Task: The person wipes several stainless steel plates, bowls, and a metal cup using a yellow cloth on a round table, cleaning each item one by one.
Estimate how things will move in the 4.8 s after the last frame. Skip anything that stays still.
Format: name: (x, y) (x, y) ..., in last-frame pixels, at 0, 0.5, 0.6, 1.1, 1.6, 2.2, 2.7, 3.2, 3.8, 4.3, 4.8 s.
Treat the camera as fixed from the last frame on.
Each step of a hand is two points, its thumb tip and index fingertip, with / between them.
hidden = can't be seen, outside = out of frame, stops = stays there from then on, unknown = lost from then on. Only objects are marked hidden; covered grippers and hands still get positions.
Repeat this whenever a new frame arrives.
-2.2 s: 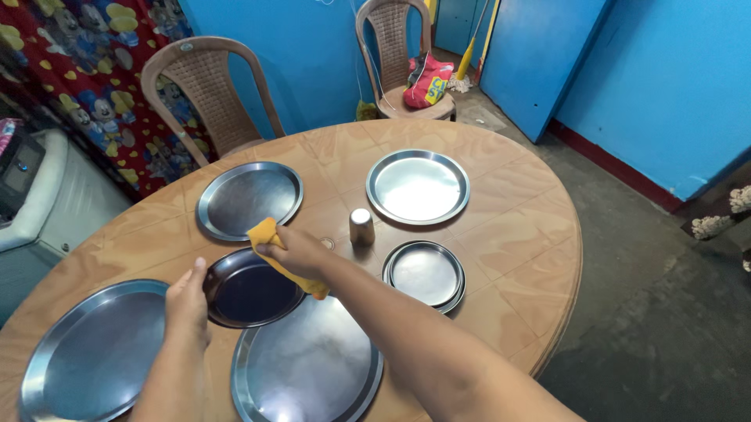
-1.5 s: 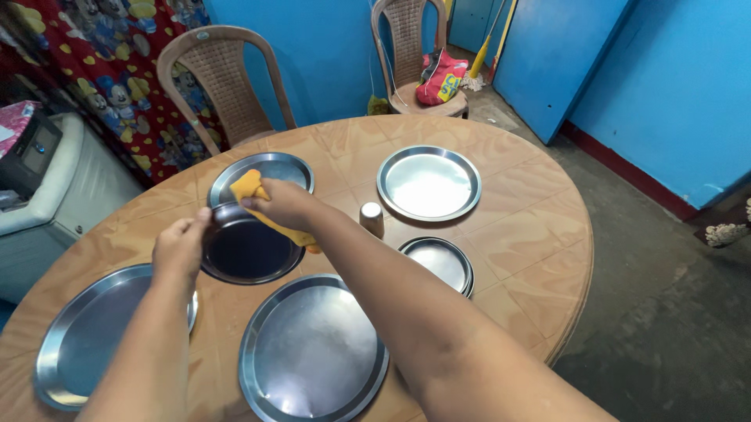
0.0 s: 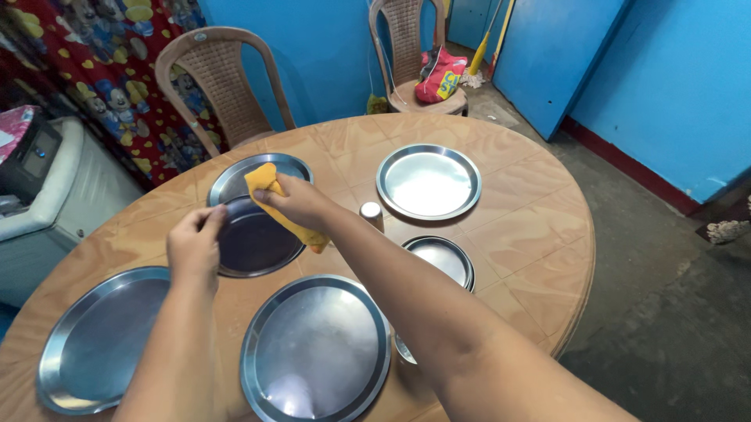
yellow cloth: (273, 197) (261, 187) (260, 186) (257, 190) (264, 190) (259, 201) (249, 259) (258, 230) (251, 243) (254, 272) (250, 273)
small steel plate with sloped rim: (253, 238) (256, 232) (254, 230) (261, 237) (263, 235) (253, 238) (244, 242) (237, 252) (224, 264) (219, 284) (216, 280)
left hand: (222, 206)/(225, 210) (238, 194)/(225, 206) (226, 198)/(223, 210) (233, 197)/(234, 202) (228, 200)/(227, 211) (192, 225)/(223, 244) (219, 262)/(216, 255) (194, 247)/(209, 235) (179, 272)/(186, 267) (172, 288)/(172, 289) (173, 295)/(168, 299)
right hand: (255, 193)/(264, 192) (245, 190)/(251, 183) (245, 191)/(252, 184) (242, 197)/(253, 186) (248, 196)/(261, 188) (256, 218)/(262, 197) (236, 285)/(242, 258) (241, 277)/(228, 249) (245, 292)/(226, 276) (268, 304)/(249, 293) (267, 294)/(250, 276)

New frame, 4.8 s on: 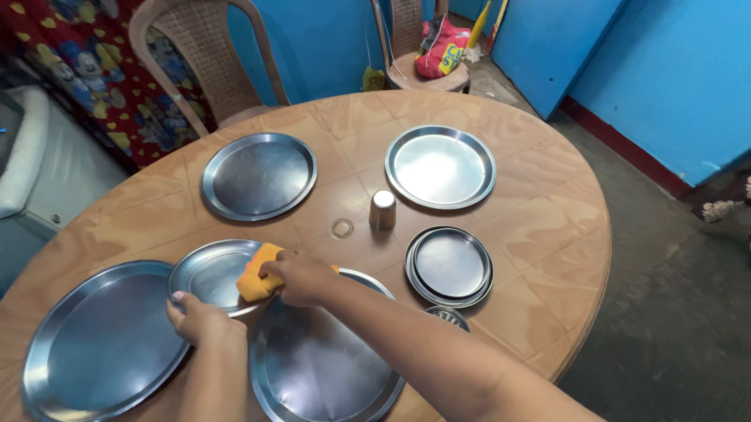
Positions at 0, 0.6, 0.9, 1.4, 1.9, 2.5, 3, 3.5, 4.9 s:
yellow cloth: (261, 271) (272, 223) (312, 240) (325, 234) (337, 227) (341, 224) (342, 223) (336, 236) (453, 260)
small steel plate with sloped rim: (222, 278) (205, 242) (207, 241) (207, 235) (209, 221) (205, 210) (207, 205) (211, 199) (211, 199)
large steel plate: (259, 176) (259, 176) (259, 176) (261, 169) (287, 159) (294, 157) stops
left hand: (177, 296)/(170, 299) (176, 258)/(167, 261) (181, 253)/(170, 274) (176, 248)/(174, 261) (181, 234)/(180, 247) (206, 221)/(187, 235) (215, 231)/(204, 227) (258, 247)/(242, 234) (424, 294)/(433, 278)
right hand: (279, 294)/(260, 274) (279, 234)/(283, 217) (277, 238)/(273, 205) (283, 221)/(286, 213) (298, 208)/(301, 200) (303, 208)/(304, 196) (306, 209)/(309, 201) (294, 220)/(292, 205) (459, 278)/(462, 256)

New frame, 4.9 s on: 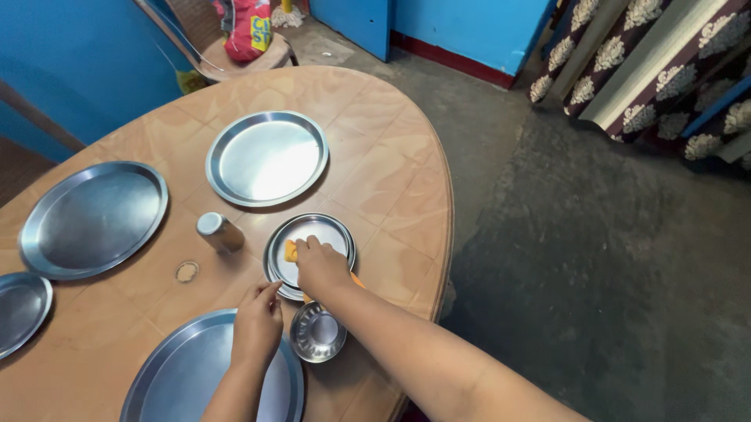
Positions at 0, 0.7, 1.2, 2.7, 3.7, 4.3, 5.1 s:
yellow cloth: (292, 252) (342, 298) (336, 273) outside outside outside outside
small steel plate with upright rim: (310, 249) (307, 258) (297, 256) outside outside outside outside
left hand: (277, 300)/(280, 280) (301, 303)/(308, 293) (306, 287)/(307, 284) outside outside outside outside
right hand: (305, 266)/(301, 243) (332, 270)/(333, 260) (330, 229)/(337, 225) outside outside outside outside

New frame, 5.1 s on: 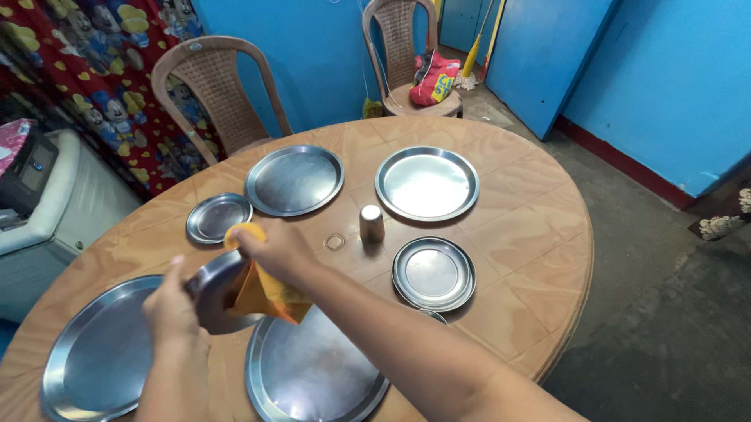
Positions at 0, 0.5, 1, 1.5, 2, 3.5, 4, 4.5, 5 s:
yellow cloth: (268, 287) (265, 291) (261, 271) (237, 260) (254, 280) (230, 299) (235, 326) (256, 315) (266, 317)
small steel plate with upright rim: (225, 292) (233, 293) (244, 283) (226, 290) (225, 285) (224, 289) (218, 292) (239, 288) (240, 292)
left hand: (175, 262)/(190, 273) (175, 251)/(213, 279) (223, 248)/(241, 249) (203, 272)/(214, 272) (194, 289)/(201, 275) (170, 289)/(179, 280) (170, 308)/(162, 293) (222, 303)/(198, 301) (205, 303)/(210, 304)
right hand: (236, 234)/(241, 246) (221, 246)/(236, 246) (234, 242)/(251, 248) (221, 265)/(235, 250) (230, 221)/(239, 231) (247, 309)/(256, 288) (251, 344)/(242, 320) (277, 328)/(262, 315) (283, 329)/(268, 314)

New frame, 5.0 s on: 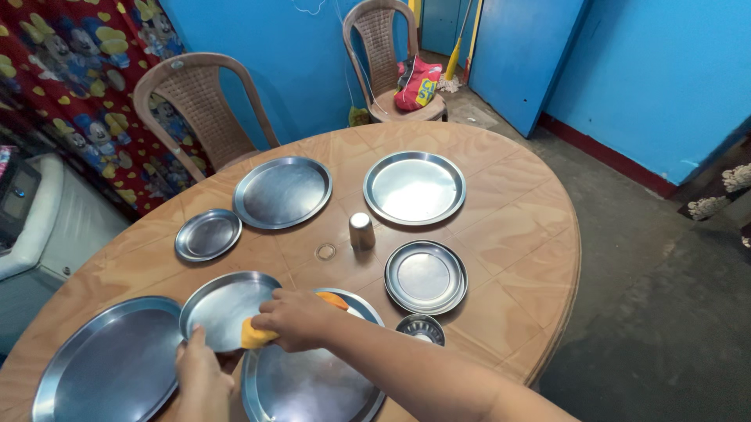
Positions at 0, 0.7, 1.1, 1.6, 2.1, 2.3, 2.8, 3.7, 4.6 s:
yellow cloth: (257, 334) (254, 327) (256, 335) (259, 328) (252, 330) (243, 332) (234, 340) (238, 332) (230, 332)
small steel plate with upright rim: (230, 311) (247, 306) (234, 319) (232, 312) (223, 307) (225, 308) (214, 316) (226, 308) (212, 306)
left hand: (195, 324)/(201, 325) (235, 323)/(243, 320) (216, 343)/(228, 343) (214, 339)/(177, 331) (196, 330)/(175, 305) (206, 325)/(173, 321) (180, 332)/(159, 326) (213, 335)/(176, 319) (190, 323)/(179, 325)
right hand: (275, 345)/(259, 331) (263, 347)/(256, 320) (267, 354)/(256, 326) (269, 349)/(259, 320) (268, 345)/(252, 323) (258, 345)/(244, 324) (239, 362)/(236, 333) (248, 349)/(236, 322) (248, 344)/(225, 328)

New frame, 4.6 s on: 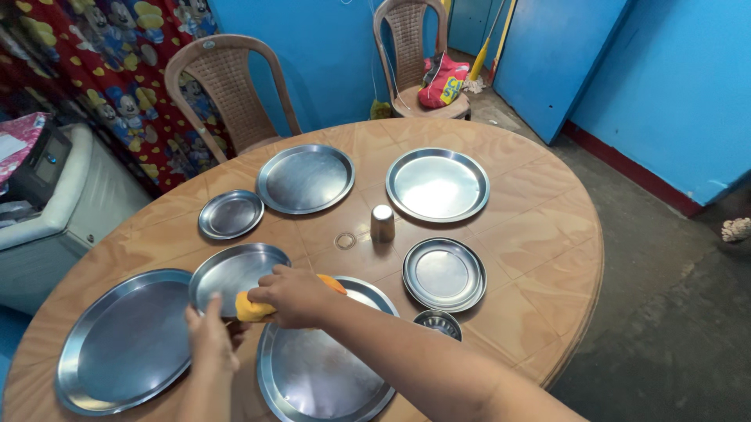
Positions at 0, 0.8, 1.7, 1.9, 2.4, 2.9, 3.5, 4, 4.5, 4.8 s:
yellow cloth: (255, 306) (226, 337) (217, 368) (223, 366) (226, 367) (216, 375) (232, 362) (241, 362) (272, 321) (330, 288)
small steel plate with upright rim: (238, 280) (189, 320) (190, 356) (187, 352) (190, 350) (175, 356) (158, 381) (158, 379) (168, 372) (168, 372)
extra-large steel platter: (129, 340) (129, 340) (129, 340) (130, 344) (133, 330) (132, 308) (140, 304) stops
left hand: (215, 295)/(203, 296) (149, 339)/(164, 342) (140, 384)/(169, 388) (140, 379)/(163, 391) (129, 353)/(158, 379) (155, 322)/(165, 344) (168, 364)/(161, 340) (191, 368)/(166, 343) (235, 322)/(222, 300) (305, 301)/(302, 273)
right hand: (271, 319)/(251, 302) (250, 341)/(221, 335) (240, 368)/(208, 365) (244, 369)/(213, 362) (246, 364)/(217, 361) (227, 369)/(203, 376) (202, 399)/(187, 405) (223, 394)/(198, 392) (269, 340)/(256, 320) (336, 293)/(324, 280)

